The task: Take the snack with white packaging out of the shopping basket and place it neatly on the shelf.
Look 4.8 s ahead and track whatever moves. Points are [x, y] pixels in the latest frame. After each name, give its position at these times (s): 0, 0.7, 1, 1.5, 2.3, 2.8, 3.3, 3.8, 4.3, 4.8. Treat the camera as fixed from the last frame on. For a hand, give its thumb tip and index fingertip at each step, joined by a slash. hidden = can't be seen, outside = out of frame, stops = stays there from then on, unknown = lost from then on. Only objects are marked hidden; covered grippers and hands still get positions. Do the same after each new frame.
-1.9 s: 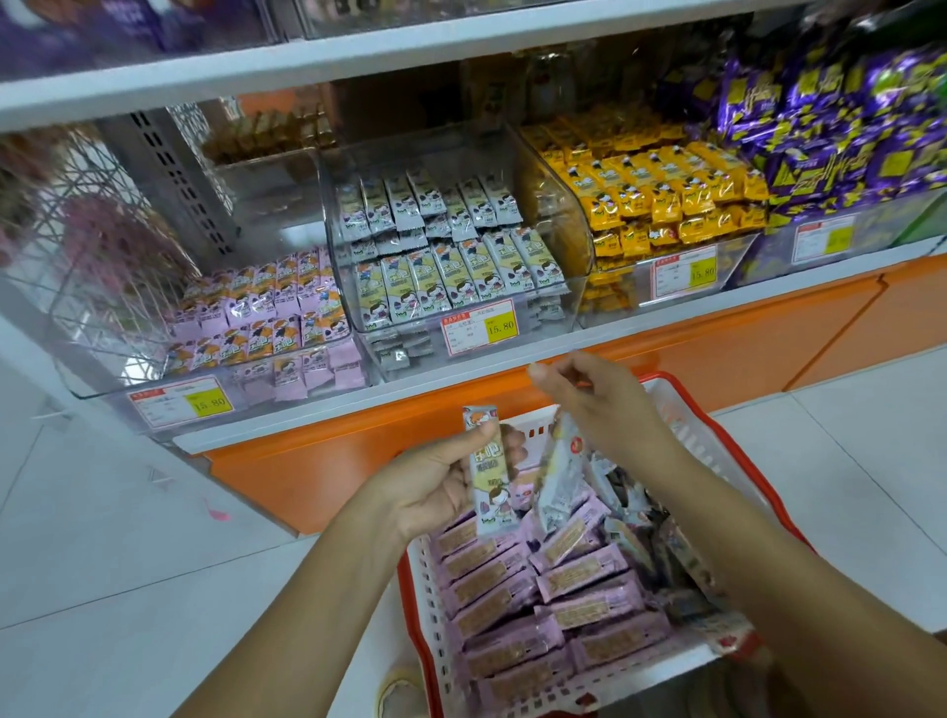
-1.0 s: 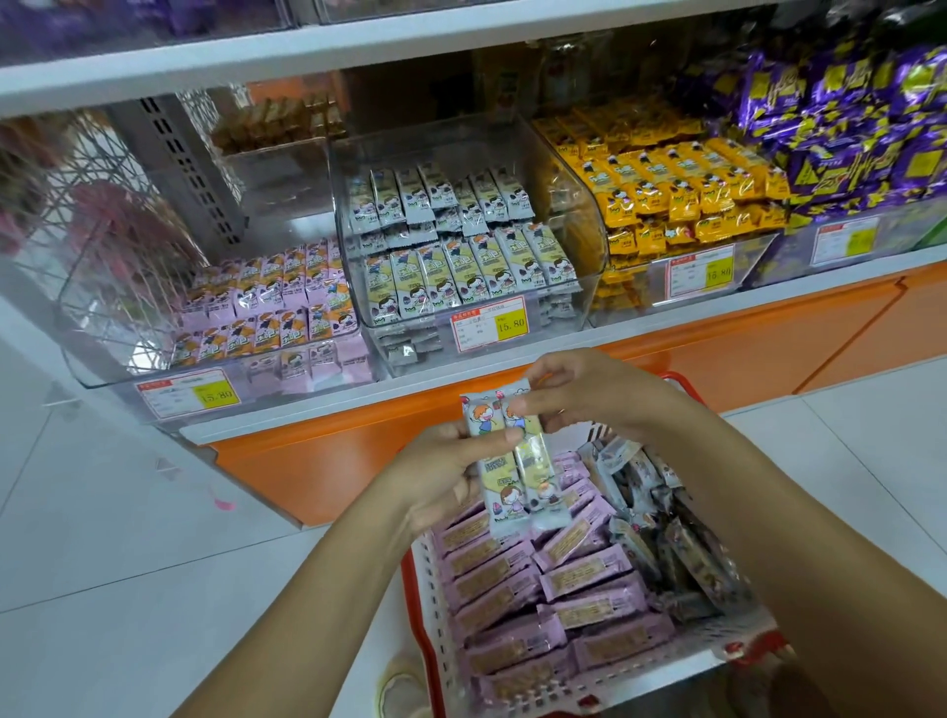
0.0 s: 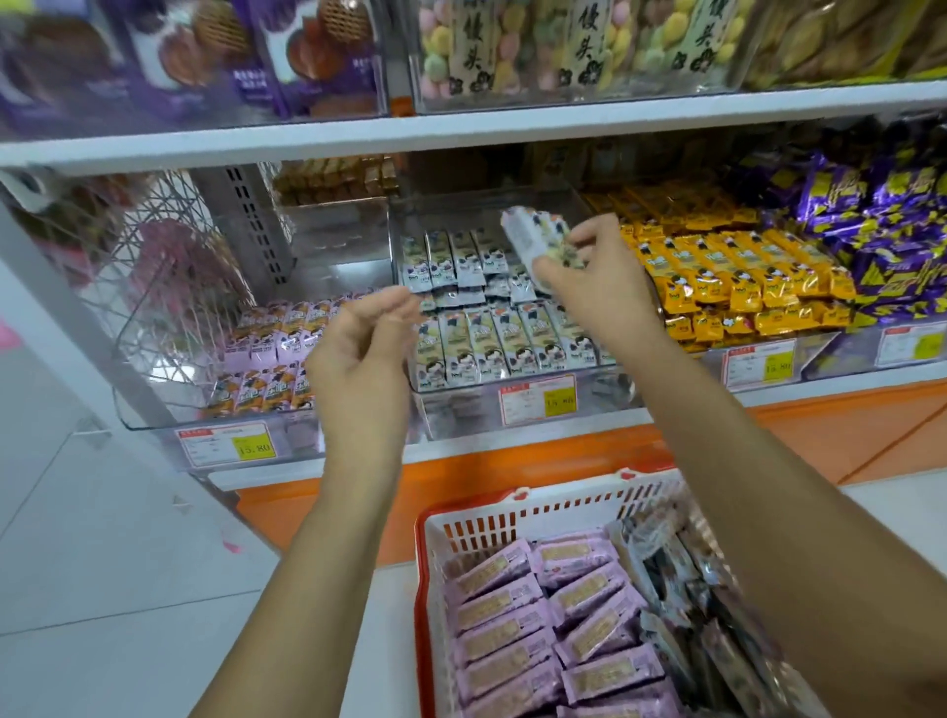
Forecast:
white snack packet: hidden hidden hidden hidden hidden [653, 628] [642, 614] [566, 542] [503, 439] [443, 336]
white snack packet: hidden hidden hidden hidden hidden [677, 634] [680, 595] [650, 560] [543, 437] [468, 332]
left hand: [405, 313]/[408, 289] [410, 337]/[400, 306] [413, 339]/[401, 305] [538, 457]/[517, 494] [478, 646]/[462, 661] [482, 648]/[464, 662] [545, 631]/[537, 628] [596, 575]/[596, 576] [563, 482]/[543, 471] [479, 400]/[453, 372]
right hand: [533, 260]/[568, 239] [524, 307]/[522, 231] [521, 294]/[520, 228] [597, 364]/[625, 385] [704, 659]/[707, 627] [669, 660]/[674, 637] [643, 608]/[654, 587] [640, 489]/[595, 494] [526, 388]/[550, 339] [426, 367]/[466, 305]

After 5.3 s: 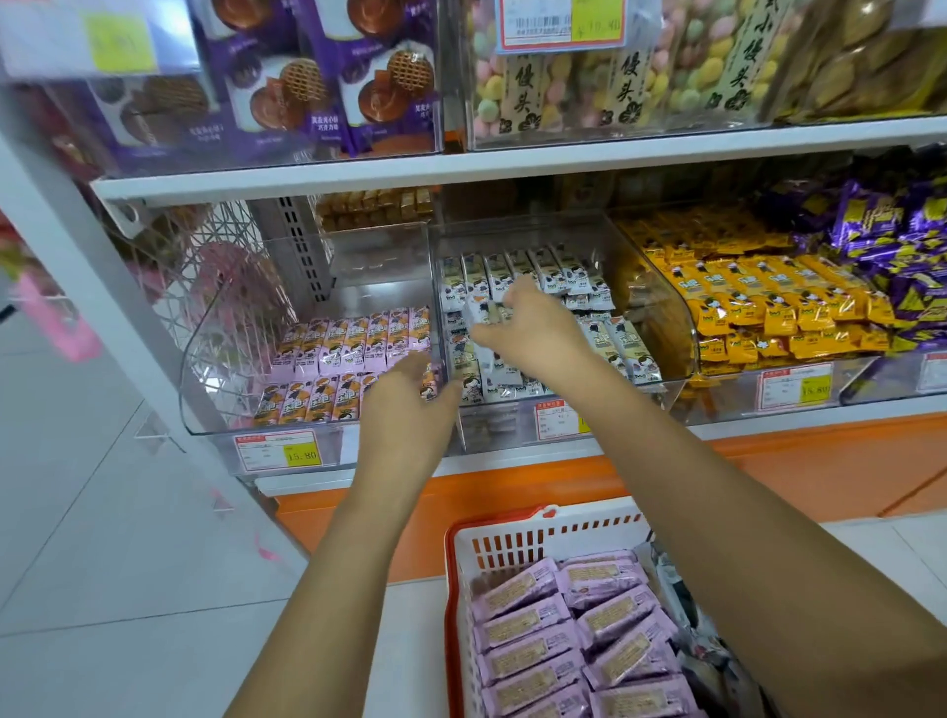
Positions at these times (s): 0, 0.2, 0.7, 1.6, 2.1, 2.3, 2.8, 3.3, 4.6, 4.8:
white snack packet: hidden hidden hidden hidden hidden hidden [692, 639] [591, 494] [525, 346] [519, 343]
white snack packet: hidden hidden hidden hidden hidden hidden [731, 563] [701, 461] [546, 344] [544, 327]
left hand: [454, 377]/[424, 346] [474, 395]/[457, 370] [463, 368]/[429, 346] [508, 659]/[490, 668] [507, 665]/[489, 671] [509, 670]/[493, 675] [727, 675]/[679, 644] [586, 471]/[602, 495] [495, 379]/[463, 322] [494, 384]/[489, 342]
right hand: [471, 322]/[510, 293] [451, 330]/[486, 308] [514, 339]/[508, 340] [786, 692]/[800, 639] [782, 677]/[789, 634] [797, 672]/[804, 635] [709, 607]/[689, 572] [694, 484]/[690, 443] [535, 354]/[555, 313] [527, 350]/[532, 320]

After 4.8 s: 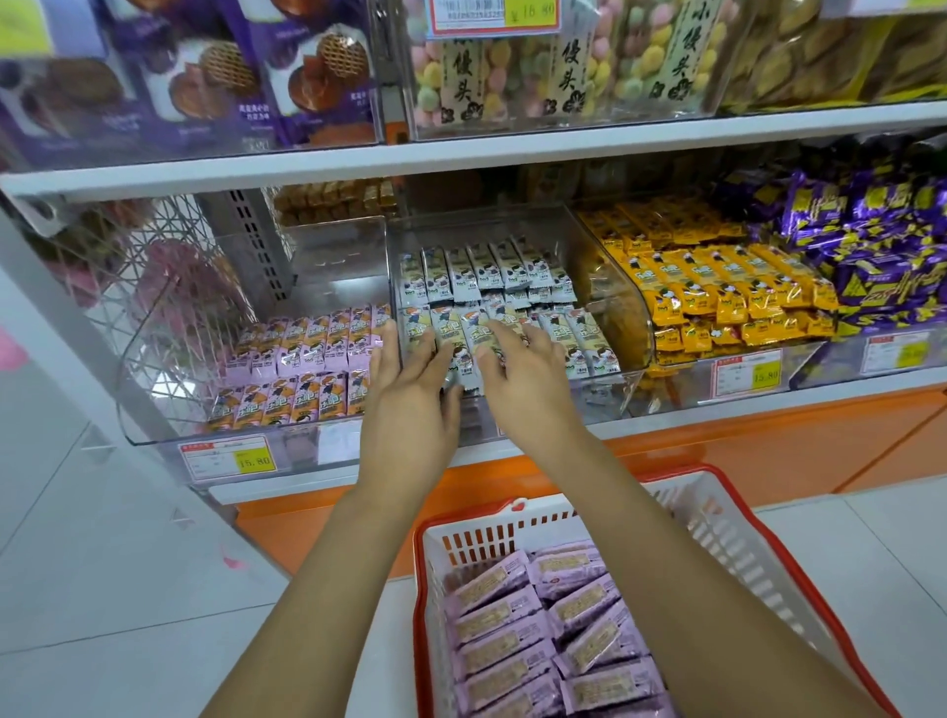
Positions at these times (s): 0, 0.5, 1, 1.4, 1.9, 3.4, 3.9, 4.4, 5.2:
white snack packet: hidden hidden hidden hidden hidden [573, 531] [570, 517] [574, 491] [545, 338]
white snack packet: hidden hidden hidden hidden hidden [642, 528] [618, 502] [626, 480] [577, 332]
left hand: [452, 381]/[447, 338] [452, 382]/[442, 340] [504, 504]/[490, 534] [469, 626]/[451, 606] [472, 618]/[458, 606] [571, 524]/[565, 526] [582, 507]/[587, 507] [588, 486]/[587, 490] [536, 385]/[532, 377]
right hand: [485, 345]/[491, 315] [488, 361]/[495, 323] [633, 464]/[657, 495] [666, 579]/[666, 525] [672, 566]/[644, 518] [613, 561]/[600, 496] [627, 537]/[604, 452] [604, 512]/[603, 434] [558, 371]/[587, 300]

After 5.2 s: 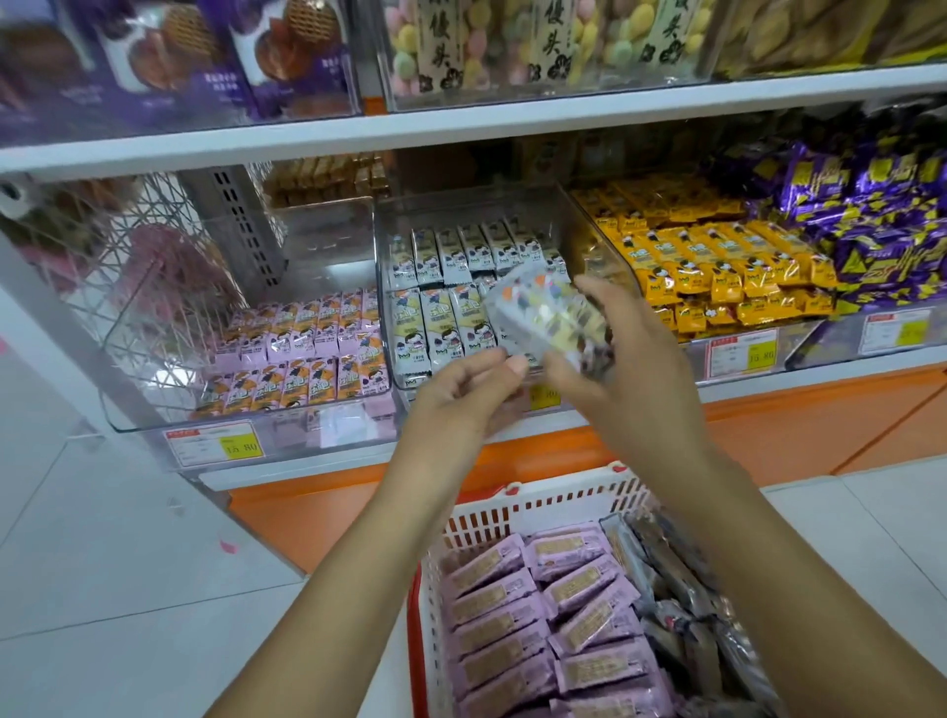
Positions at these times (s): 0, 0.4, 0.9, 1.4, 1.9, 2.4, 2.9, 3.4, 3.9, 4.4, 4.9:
white snack packet: [533, 318] [526, 300] [538, 319] stops
white snack packet: [567, 312] [558, 292] [567, 311] stops
white snack packet: hidden hidden hidden hidden hidden hidden [577, 539] [488, 500] [530, 513] [518, 487] [567, 494]
white snack packet: hidden hidden hidden hidden hidden hidden [607, 582] [593, 554] [588, 474] [574, 475] [661, 497]
left hand: [523, 367]/[520, 359] [452, 372]/[447, 354] [508, 480]/[502, 518] [477, 602]/[459, 586] [474, 616]/[459, 615] [487, 624]/[468, 630] [556, 511]/[563, 548] [491, 437]/[527, 455] [536, 468]/[573, 478] [532, 466]/[562, 475] [565, 481]/[597, 488]
right hand: [546, 352]/[576, 279] [533, 312]/[541, 278] [668, 479]/[646, 485] [683, 640]/[671, 588] [681, 635]/[673, 591] [699, 645]/[684, 599] [607, 594]/[566, 540] [615, 529]/[610, 457] [613, 422]/[588, 429] [609, 441]/[592, 438] [713, 460]/[731, 422]

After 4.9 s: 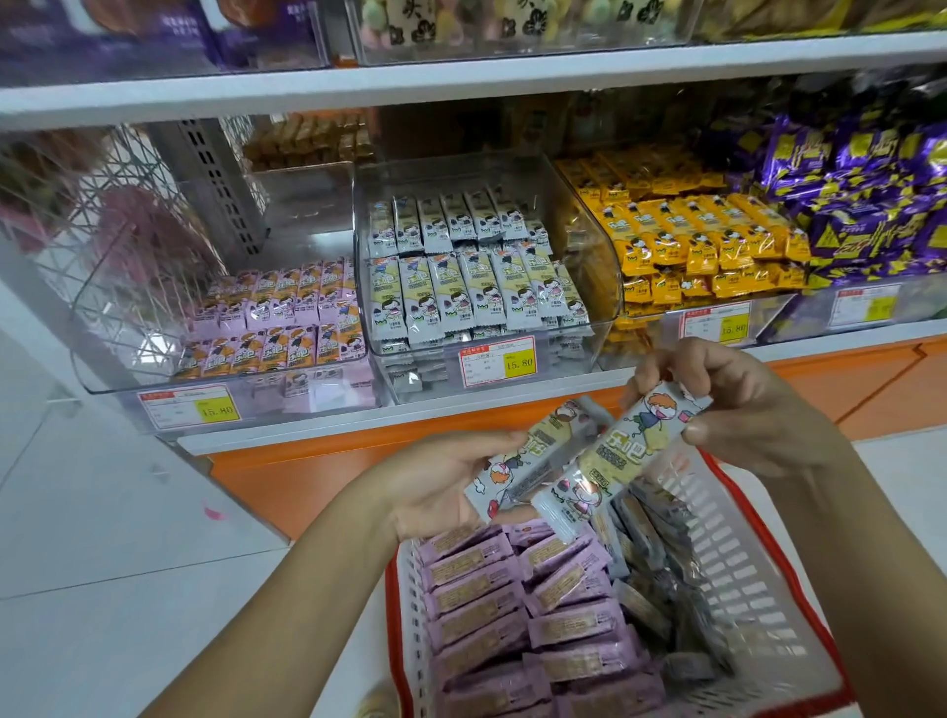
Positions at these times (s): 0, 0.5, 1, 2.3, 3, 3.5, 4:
white snack packet: [536, 456] [529, 443] [545, 513] [490, 223] [522, 210] [532, 215] [542, 223]
white snack packet: [621, 456] [621, 448] [527, 445] [516, 207] [518, 180] [525, 183] [536, 187]
left hand: [533, 443]/[566, 451] [524, 446]/[528, 429] [526, 394]/[559, 414] [453, 251]/[436, 245] [401, 303]/[374, 273] [401, 305]/[363, 266] [423, 340]/[422, 319]
right hand: [671, 421]/[690, 385] [652, 390]/[646, 355] [558, 395]/[536, 366] [528, 268]/[543, 178] [527, 220]/[546, 225] [540, 244]/[547, 178] [549, 214]/[564, 201]

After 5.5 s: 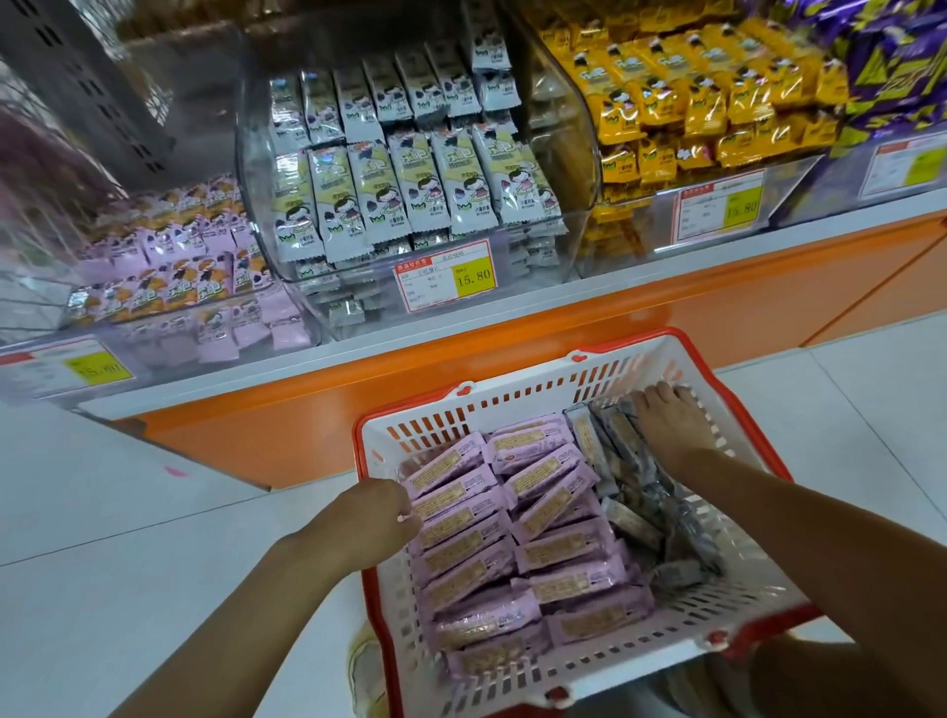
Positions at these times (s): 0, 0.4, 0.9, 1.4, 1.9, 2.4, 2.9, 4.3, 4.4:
white snack packet: hidden [573, 404] [479, 441] [462, 406] [494, 426] [498, 354] [551, 104] [546, 148] [544, 148]
white snack packet: hidden [593, 375] [558, 388] [603, 366] [554, 385] [534, 336] [565, 49] [528, 103] [529, 104]
left hand: [422, 513]/[406, 526] [535, 456]/[536, 462] [495, 393]/[520, 417] [458, 364]/[499, 378] [517, 409]/[498, 382] [494, 350]/[503, 343] [436, 224]/[404, 126] [484, 197]/[459, 128] [480, 202]/[456, 142]
right hand: [654, 417]/[644, 390] [574, 432]/[589, 372] [571, 426]/[584, 371] [615, 406]/[635, 360] [561, 427]/[594, 390] [510, 411]/[531, 339] [560, 93]/[574, 18] [545, 200]/[503, 111] [546, 202]/[505, 112]

